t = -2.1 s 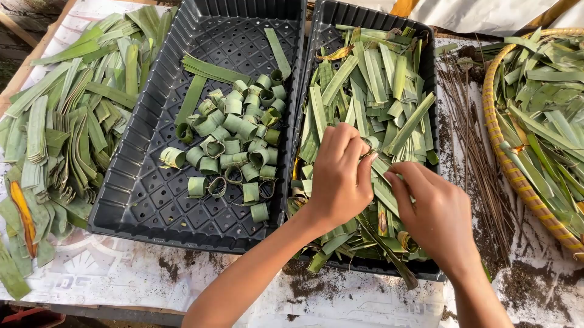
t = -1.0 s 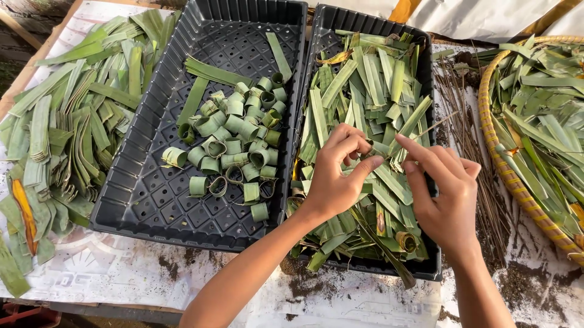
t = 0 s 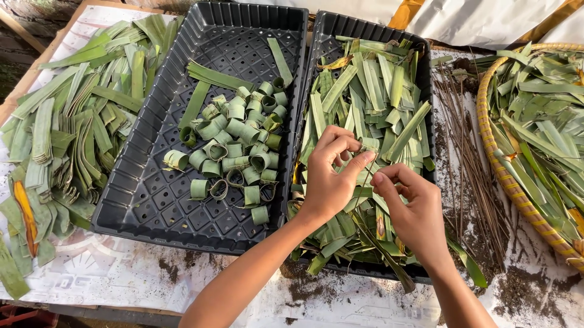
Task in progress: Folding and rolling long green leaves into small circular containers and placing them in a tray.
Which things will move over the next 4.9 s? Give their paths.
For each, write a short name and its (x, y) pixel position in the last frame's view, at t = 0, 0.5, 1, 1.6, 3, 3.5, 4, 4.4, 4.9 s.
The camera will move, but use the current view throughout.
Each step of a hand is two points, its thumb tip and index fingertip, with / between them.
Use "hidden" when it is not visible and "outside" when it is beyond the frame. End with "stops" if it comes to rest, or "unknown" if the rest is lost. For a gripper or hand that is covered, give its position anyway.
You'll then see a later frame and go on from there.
rolled green leaf ring: (370, 147) (381, 161) (382, 156) (381, 158) (234, 168) hidden hidden hidden hidden
green leaf strip for rolling: (409, 130) (409, 130) (409, 130) (409, 130) (409, 130) (409, 130) (409, 130) (420, 151) (419, 132)
thin wooden pin stick: (370, 171) (367, 195) (364, 218) hidden hidden hidden hidden hidden hidden
left hand: (371, 152)/(360, 159) (385, 170)/(378, 173) (384, 162)/(375, 168) (382, 165)/(377, 169) (211, 178)/(223, 167) (350, 179)/(352, 175) (399, 182)/(414, 150) (404, 167)/(407, 148) (402, 171)/(406, 163)
right hand: (377, 175)/(370, 183) (384, 166)/(419, 145) (373, 189)/(395, 156) (391, 163)/(385, 152) (258, 173)/(252, 171) (407, 158)/(404, 155) (415, 174)/(417, 153) (436, 155)/(437, 151) (435, 148)/(442, 164)

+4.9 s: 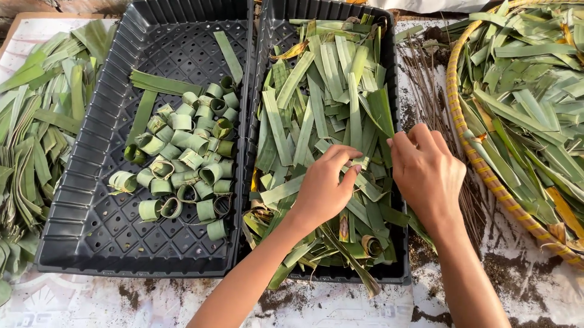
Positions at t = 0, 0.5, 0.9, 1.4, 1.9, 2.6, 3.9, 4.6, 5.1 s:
green leaf strip for rolling: (380, 120) (356, 139) (344, 134) (333, 121) (355, 127) (336, 142) (336, 146) (353, 137) (354, 139)
left hand: (358, 168)/(363, 158) (359, 161)/(369, 160) (328, 157)/(330, 167) (313, 146)/(340, 162) (333, 153)/(336, 158) (328, 148)/(329, 147) (309, 150)/(327, 133) (334, 149)/(337, 143) (337, 152)/(341, 149)
right hand: (394, 138)/(403, 155) (405, 156)/(410, 179) (370, 169)/(371, 184) (347, 162)/(344, 181) (368, 117)/(367, 102) (350, 131)/(330, 138) (329, 159)/(339, 162) (347, 152)/(355, 155) (350, 147)/(356, 155)

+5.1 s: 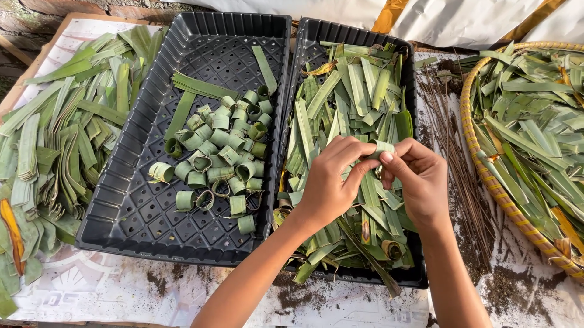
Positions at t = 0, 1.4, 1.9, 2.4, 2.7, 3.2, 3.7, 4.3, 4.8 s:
green leaf strip for rolling: (383, 149) (360, 137) (360, 142) (370, 151) (366, 163) (364, 163) (363, 168) (360, 168) (363, 165)
thin wooden pin stick: hidden (364, 150) (368, 158) (371, 166) (373, 170) (372, 171) (370, 175) (366, 174) (364, 173)
left hand: (375, 157)/(380, 154) (355, 144)/(356, 139) (360, 149)/(361, 149) (362, 156)/(370, 167) (356, 157)/(365, 164) (354, 157)/(366, 163) (355, 161)/(365, 165) (351, 161)/(363, 164) (360, 171)/(368, 169)
right hand: (382, 155)/(386, 163) (373, 154)/(360, 159) (374, 159)/(362, 169) (374, 163)/(368, 177) (381, 167)/(374, 171) (381, 170)/(378, 173) (380, 172)/(370, 177) (376, 175)/(369, 183) (375, 172)/(369, 180)

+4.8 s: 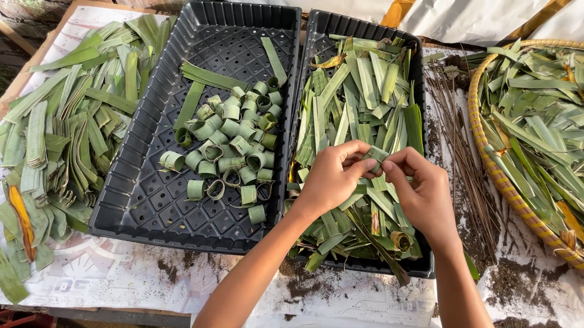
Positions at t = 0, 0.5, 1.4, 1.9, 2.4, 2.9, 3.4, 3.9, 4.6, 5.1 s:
green leaf strip for rolling: (376, 157) (370, 154) (380, 159) (371, 149) (379, 153) (377, 153) (378, 154) (282, 172) (204, 178) (213, 185)
thin wooden pin stick: (377, 165) (376, 164) (398, 162) (392, 167) (386, 171) (381, 170) (376, 170) (371, 169) stops
left hand: (373, 162)/(381, 160) (370, 157)/(370, 156) (381, 166)/(373, 166) (373, 156)/(365, 158) (378, 160)/(375, 163) (376, 160)/(373, 163) (369, 154)/(373, 162) (273, 173)/(282, 176) (196, 179)/(205, 183) (205, 182)/(188, 167)
right hand: (387, 164)/(382, 171) (383, 167)/(379, 166) (413, 151)/(409, 162) (380, 184)/(371, 193) (390, 175)/(378, 167) (381, 194)/(363, 188) (384, 159)/(382, 161) (294, 172)/(292, 178) (220, 173)/(217, 177) (229, 189)/(216, 191)

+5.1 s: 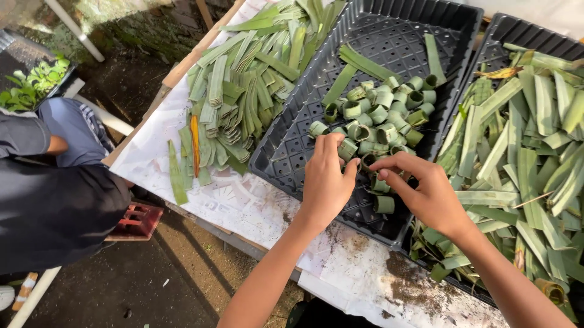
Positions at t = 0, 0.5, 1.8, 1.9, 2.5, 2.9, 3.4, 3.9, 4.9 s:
green leaf strip for rolling: hidden hidden (545, 175) (539, 179) (545, 192) (534, 188) (554, 180) (543, 179) (549, 173)
thin wooden pin stick: (538, 197) hidden hidden (565, 165) outside (554, 189) hidden hidden hidden
left hand: (353, 158)/(343, 140) (496, 185)/(492, 168) (536, 170)/(535, 183) (532, 175)/(534, 183) (527, 191)/(537, 193) (520, 168)/(535, 177) (545, 171)/(560, 172) (526, 165)/(554, 161) (528, 175)/(569, 151)
right hand: (383, 171)/(370, 168) (529, 196)/(528, 180) (552, 176)/(551, 175) (572, 171)/(559, 179) (577, 170)/outside (548, 181)/(543, 169) outside (562, 184)/(559, 172) (546, 182)/(557, 185)

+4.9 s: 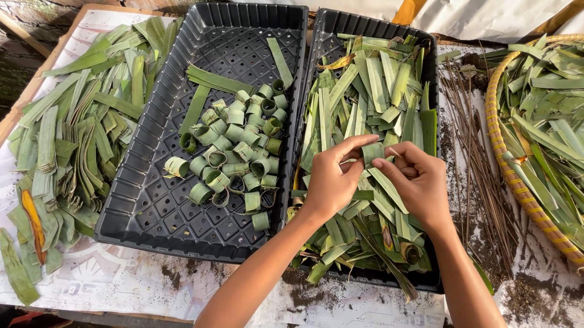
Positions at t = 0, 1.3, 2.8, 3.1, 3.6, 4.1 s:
green leaf strip for rolling: (373, 155) (387, 146) (372, 146) (371, 149) (366, 154) (368, 158)
left hand: (359, 161)/(377, 135) (379, 157)/(382, 154) (359, 154)/(369, 154) (358, 147)/(368, 146) (356, 150)/(365, 150) (358, 153)/(368, 153)
right hand: (376, 162)/(384, 163) (390, 150)/(389, 159) (381, 158)/(377, 169) (385, 152)/(379, 160) (380, 159)/(380, 163) (384, 159)/(378, 170)

